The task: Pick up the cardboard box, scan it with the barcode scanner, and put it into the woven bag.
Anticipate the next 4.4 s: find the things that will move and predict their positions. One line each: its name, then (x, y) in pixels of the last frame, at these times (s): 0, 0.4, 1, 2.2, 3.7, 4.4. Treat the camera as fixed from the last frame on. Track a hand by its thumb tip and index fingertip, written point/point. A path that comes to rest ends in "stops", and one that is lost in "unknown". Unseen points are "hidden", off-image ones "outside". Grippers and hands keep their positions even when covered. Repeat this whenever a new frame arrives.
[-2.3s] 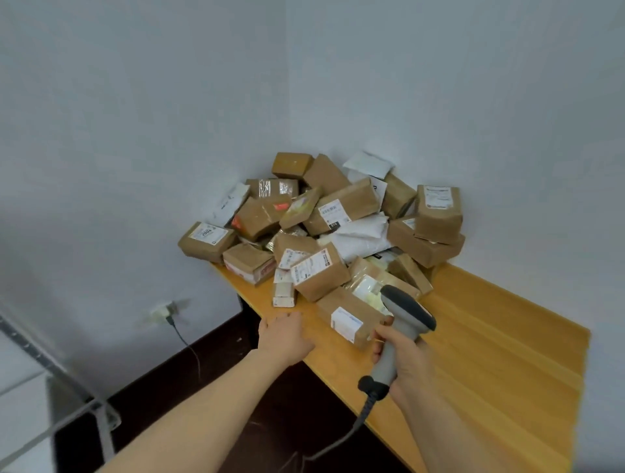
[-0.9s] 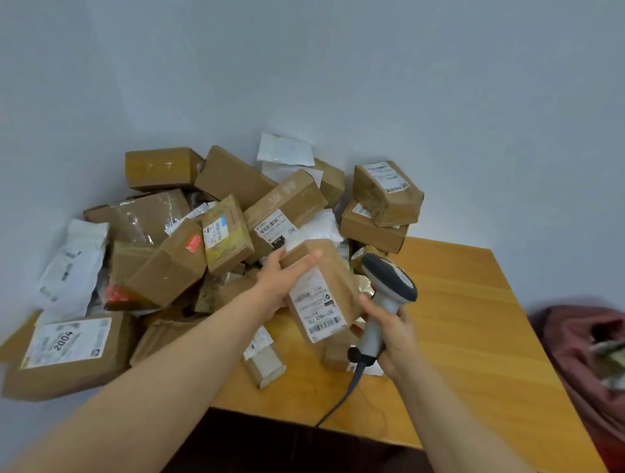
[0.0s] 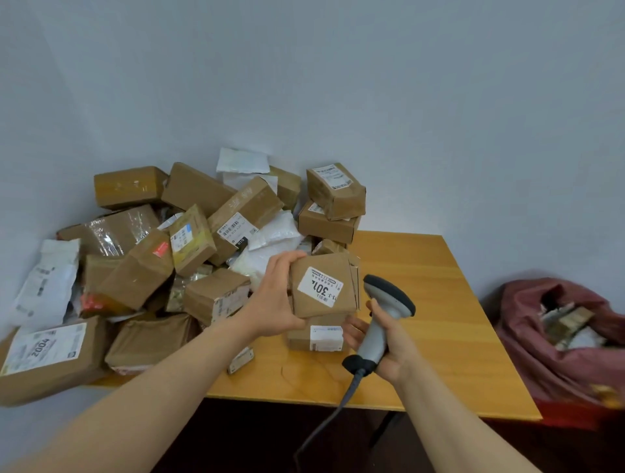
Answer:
gray handheld barcode scanner: (379, 322) (384, 324) (407, 320) (417, 292) (408, 312) outside
cardboard box with large white label and 301 sticker: (324, 285) (330, 291) (337, 271) (346, 282) (317, 259) (604, 348)
left hand: (315, 323)/(306, 256) (326, 328)/(312, 258) (327, 284)/(300, 260) (323, 263)/(325, 275) (324, 279)/(311, 270) outside/(621, 365)
right hand: (365, 303)/(357, 309) (367, 306)/(358, 313) (387, 303)/(382, 306) (393, 284)/(401, 275) (378, 307)/(382, 308) outside

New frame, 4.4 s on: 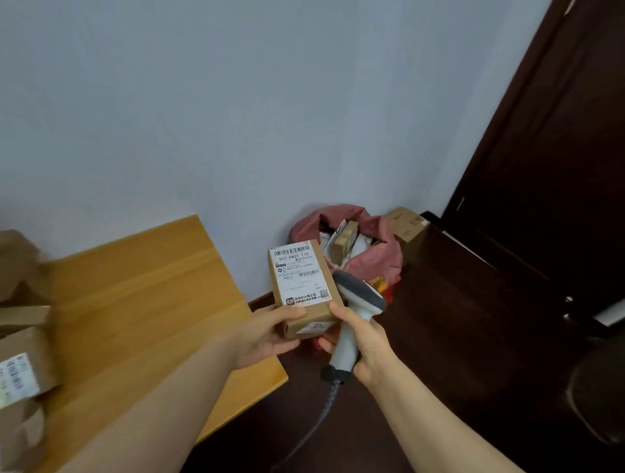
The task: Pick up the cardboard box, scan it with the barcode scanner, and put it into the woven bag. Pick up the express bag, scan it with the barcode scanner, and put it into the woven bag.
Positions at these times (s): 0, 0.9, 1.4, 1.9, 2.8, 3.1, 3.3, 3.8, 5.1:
gray handheld barcode scanner: (353, 320) (391, 235) (392, 237) (396, 228) (273, 312) (143, 361) (84, 387) (69, 388) outside
cardboard box with large white label and 301 sticker: (304, 288) (355, 225) (363, 234) stops
cardboard box with blue and white label: (19, 436) (19, 436) (19, 436) (19, 436) (19, 436) (19, 436) outside (11, 442) outside
left hand: (306, 315)/(304, 306) (361, 232)/(353, 212) (372, 239)/(373, 230) (367, 231)/(367, 221) (205, 340)/(181, 315) (35, 469)/(15, 438) outside outside outside
right hand: (324, 310)/(332, 309) (378, 230)/(378, 233) (381, 233)/(382, 235) (384, 223)/(385, 227) (249, 322)/(252, 324) (111, 382)/(113, 377) (51, 408)/(54, 404) (38, 411)/(41, 404) outside

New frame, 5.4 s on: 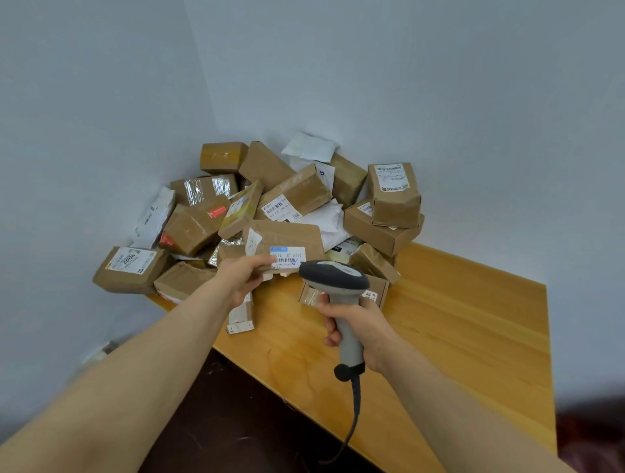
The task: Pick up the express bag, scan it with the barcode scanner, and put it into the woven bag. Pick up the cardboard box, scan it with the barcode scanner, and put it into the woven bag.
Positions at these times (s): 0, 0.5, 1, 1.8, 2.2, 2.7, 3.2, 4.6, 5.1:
gray handheld barcode scanner: (342, 307) (351, 309) (366, 317) outside outside outside outside outside (446, 386)
cardboard box with blue and white label: (284, 248) (284, 253) (305, 261) outside outside outside outside outside outside
left hand: (275, 262)/(266, 261) (277, 267)/(267, 264) (295, 268)/(288, 269) outside outside outside outside outside (341, 338)/(342, 313)
right hand: (313, 308)/(317, 309) (325, 317)/(332, 314) (338, 318)/(344, 316) outside outside outside outside outside (420, 373)/(420, 373)

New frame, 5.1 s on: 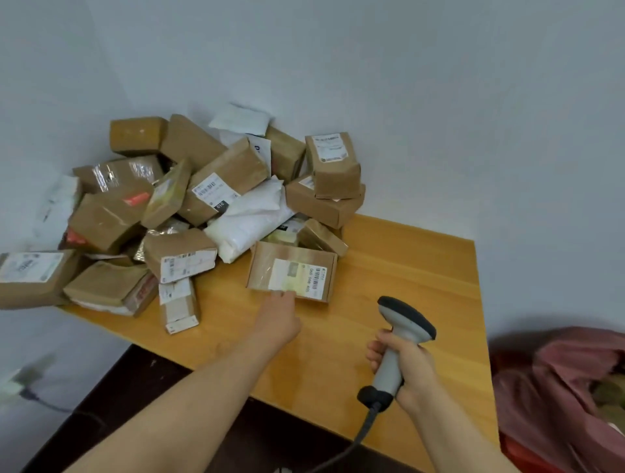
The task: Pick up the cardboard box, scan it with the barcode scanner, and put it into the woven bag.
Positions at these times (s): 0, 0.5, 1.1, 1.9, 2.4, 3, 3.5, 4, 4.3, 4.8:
gray handheld barcode scanner: (398, 346) (360, 317) (322, 277) (335, 267) (337, 268) (545, 395) outside outside outside outside
flat cardboard box with yellow and white label: (292, 272) (298, 275) (266, 258) (262, 256) (275, 259) (465, 323) outside outside outside outside
pink woven bag: (566, 395) (566, 395) (566, 395) (566, 395) (566, 395) (566, 395) (566, 395) (566, 395) (566, 395) outside
left hand: (294, 317)/(293, 292) (292, 279)/(294, 231) (263, 256)/(246, 250) (261, 255)/(240, 248) (272, 256)/(257, 249) (454, 315)/(449, 321) outside (621, 384)/(573, 371) (607, 382)/(538, 341) (573, 347)/(587, 347)
right hand: (373, 338)/(373, 338) (338, 312)/(340, 309) (295, 274)/(299, 275) (306, 274)/(318, 275) (310, 275)/(320, 275) (499, 378)/(510, 379) outside outside outside outside

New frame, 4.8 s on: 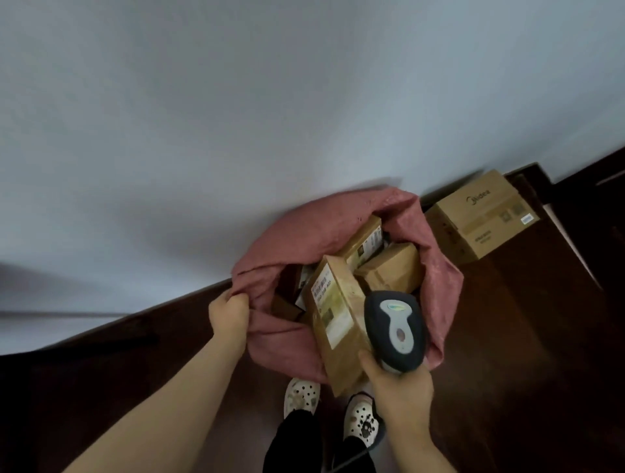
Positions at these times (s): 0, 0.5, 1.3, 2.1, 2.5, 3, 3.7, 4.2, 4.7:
gray handheld barcode scanner: (395, 336) (343, 274) (353, 386) hidden hidden hidden outside outside hidden
flat cardboard box with yellow and white label: (339, 322) (303, 298) (312, 310) stops
pink woven bag: (347, 283) (346, 286) (338, 293) (327, 295) stops
left hand: (242, 303)/(247, 301) (240, 308)/(234, 302) (240, 345)/(211, 312) outside unknown
right hand: (358, 353)/(384, 339) (323, 278)/(334, 282) (319, 382)/(324, 381) unknown

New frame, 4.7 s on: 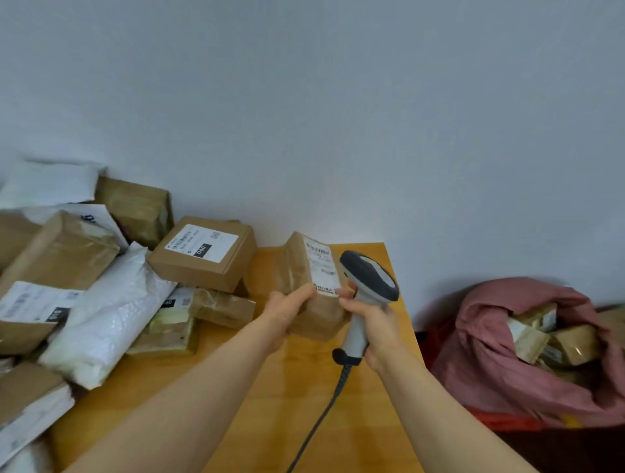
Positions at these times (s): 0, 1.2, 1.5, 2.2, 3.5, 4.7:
gray handheld barcode scanner: (363, 300) (309, 349) (311, 349) (318, 334) outside (570, 315)
dented cardboard box with white label: (312, 285) (210, 303) (213, 303) (232, 300) outside (574, 275)
pink woven bag: (532, 351) (532, 351) (532, 351) (532, 351) (532, 351) (571, 318)
left hand: (318, 291)/(291, 294) (219, 312)/(213, 295) (221, 311)/(213, 294) (241, 306)/(233, 292) outside/(605, 390) (513, 278)/(519, 266)
right hand: (337, 303)/(339, 291) (285, 366)/(291, 365) (284, 370)/(292, 365) (286, 348)/(295, 349) outside (554, 313)/(560, 320)

